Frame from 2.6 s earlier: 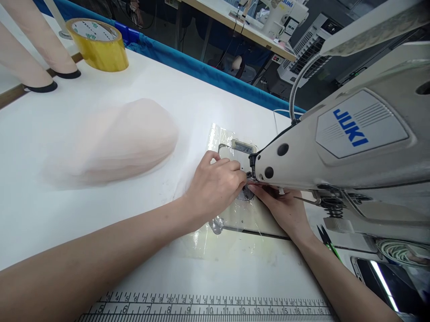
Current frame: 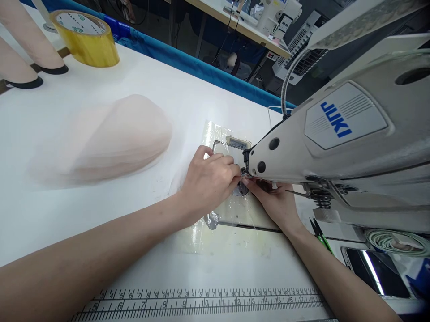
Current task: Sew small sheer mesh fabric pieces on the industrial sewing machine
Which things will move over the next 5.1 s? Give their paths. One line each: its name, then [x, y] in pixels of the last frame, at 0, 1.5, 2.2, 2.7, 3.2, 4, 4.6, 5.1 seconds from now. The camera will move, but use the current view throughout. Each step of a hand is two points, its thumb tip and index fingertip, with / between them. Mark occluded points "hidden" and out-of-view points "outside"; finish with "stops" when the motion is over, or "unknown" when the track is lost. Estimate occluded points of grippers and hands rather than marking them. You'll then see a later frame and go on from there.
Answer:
thin sewing thread: [243, 178] [242, 178] [243, 178] [243, 177] [243, 177] [243, 179] [248, 193] [249, 192]
left hand: [240, 171]/[234, 178] [237, 171]/[233, 179] [234, 170]/[233, 179] [235, 171]/[234, 180] [237, 171]/[236, 179] [240, 172]/[236, 179] [243, 183]/[239, 191] [254, 200]/[254, 205]
right hand: [244, 177]/[249, 181] [244, 178]/[248, 181] [245, 178]/[248, 182] [244, 179]/[248, 182] [245, 179]/[248, 181] [244, 177]/[250, 184] [251, 208]/[250, 210] [245, 187]/[247, 196]

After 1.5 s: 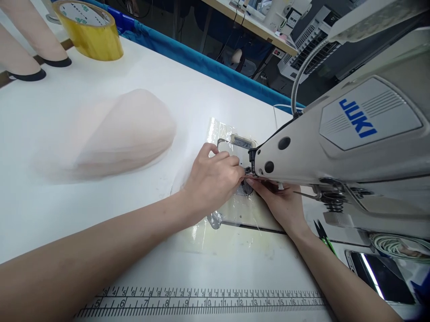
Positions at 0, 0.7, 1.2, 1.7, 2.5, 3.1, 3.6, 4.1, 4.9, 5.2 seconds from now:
thin sewing thread: [247, 177] [247, 177] [247, 177] [248, 177] [247, 178] [253, 193] [254, 192] [260, 196] hidden hidden
left hand: [241, 170]/[237, 178] [239, 169]/[238, 179] [239, 170]/[238, 179] [242, 170]/[240, 178] [245, 171]/[240, 179] [248, 183]/[243, 191] [259, 201]/[259, 205] [256, 202]/[261, 198] [267, 213]/[243, 211] [236, 149]/[229, 150]
right hand: [249, 178]/[252, 181] [249, 178]/[253, 182] [249, 179]/[252, 181] [249, 178]/[253, 181] [249, 177]/[255, 184] [255, 209]/[255, 211] [249, 187]/[252, 196] [256, 196]/[264, 210] [277, 181]/[271, 184] [266, 207]/[260, 213]

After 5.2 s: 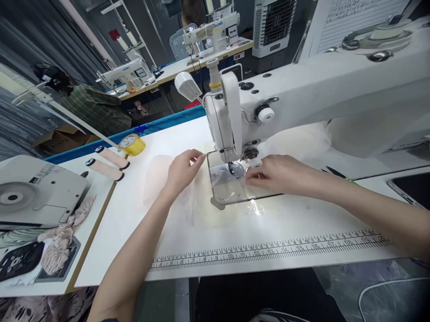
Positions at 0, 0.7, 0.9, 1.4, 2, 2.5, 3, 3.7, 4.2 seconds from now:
sheer pale pink mesh piece: [205, 190] [246, 219] [250, 217] [242, 206] [245, 202] [244, 205] [240, 203] [241, 206] [241, 201]
left hand: [205, 157]/[205, 160] [256, 197]/[255, 198] [256, 195]/[247, 185] [244, 196]/[234, 190] [236, 193]/[233, 190] [230, 183]/[236, 182] [229, 184]/[234, 183] [229, 186]/[231, 190] [233, 193]/[239, 193]
right hand: [246, 180]/[249, 186] [271, 211]/[257, 189] [249, 200]/[247, 195] [237, 190]/[247, 195] [240, 190]/[244, 190] [244, 183]/[240, 186] [241, 185]/[236, 185] [243, 185]/[233, 185] [250, 200]/[247, 208]

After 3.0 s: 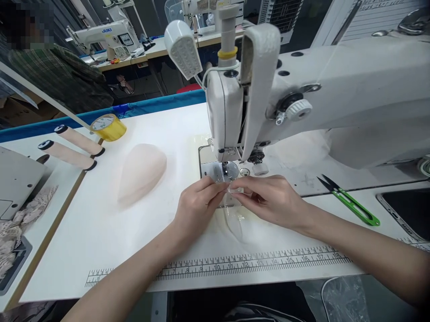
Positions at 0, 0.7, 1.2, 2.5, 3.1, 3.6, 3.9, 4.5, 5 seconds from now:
sheer pale pink mesh piece: [234, 211] [237, 217] [237, 210] [235, 188] [230, 185] [230, 183] [230, 182] stops
left hand: [224, 187]/[229, 186] [224, 191]/[226, 196] [228, 199]/[235, 200] [228, 200]/[231, 187] [228, 197]/[231, 184] [229, 196]/[230, 182] stops
right hand: [237, 191]/[231, 190] [240, 191]/[229, 190] [247, 211]/[242, 218] [241, 174]/[244, 170] [234, 181]/[233, 169] [235, 180]/[233, 169] [235, 179]/[233, 165] stops

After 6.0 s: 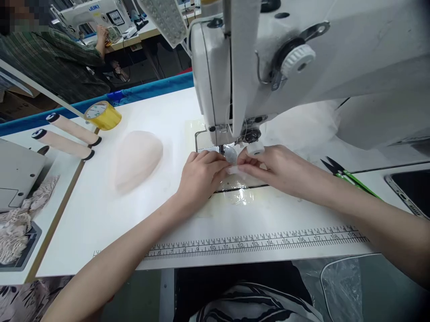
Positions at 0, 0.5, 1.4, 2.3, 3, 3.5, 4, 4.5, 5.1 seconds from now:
sheer pale pink mesh piece: [231, 171] [229, 164] [227, 169] [225, 165] [224, 162] [224, 163] [223, 162] [227, 164] [231, 163]
left hand: [224, 166]/[231, 166] [221, 159]/[227, 170] [225, 191]/[230, 174] [225, 179]/[227, 160] [222, 179]/[225, 167] [224, 177]/[226, 164] [224, 176]/[226, 162] [225, 177]/[226, 164] [223, 183]/[220, 162]
right hand: [238, 169]/[240, 170] [237, 160]/[231, 162] [242, 172]/[235, 178] [241, 161]/[232, 164] [246, 167]/[229, 163] [247, 166]/[229, 160] [249, 163]/[227, 156] [238, 167]/[234, 156] [255, 157]/[246, 160]

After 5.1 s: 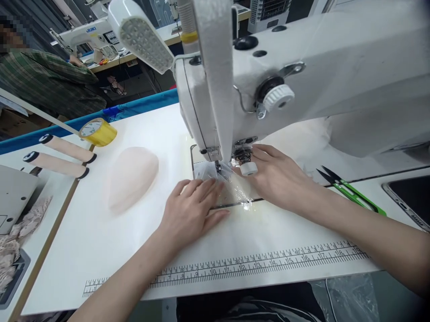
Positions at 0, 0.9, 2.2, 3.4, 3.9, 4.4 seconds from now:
sheer pale pink mesh piece: [227, 178] [215, 175] [218, 173] [219, 180] [220, 176] [220, 175]
left hand: [219, 200]/[215, 178] [213, 191]/[215, 188] [228, 201]/[222, 179] [216, 189]/[219, 176] [214, 176]/[218, 174] [217, 195]/[224, 185]
right hand: [251, 171]/[242, 174] [238, 181]/[221, 182] [243, 178]/[225, 175] [226, 176]/[224, 179] [223, 172]/[224, 172] [231, 187]/[226, 187]

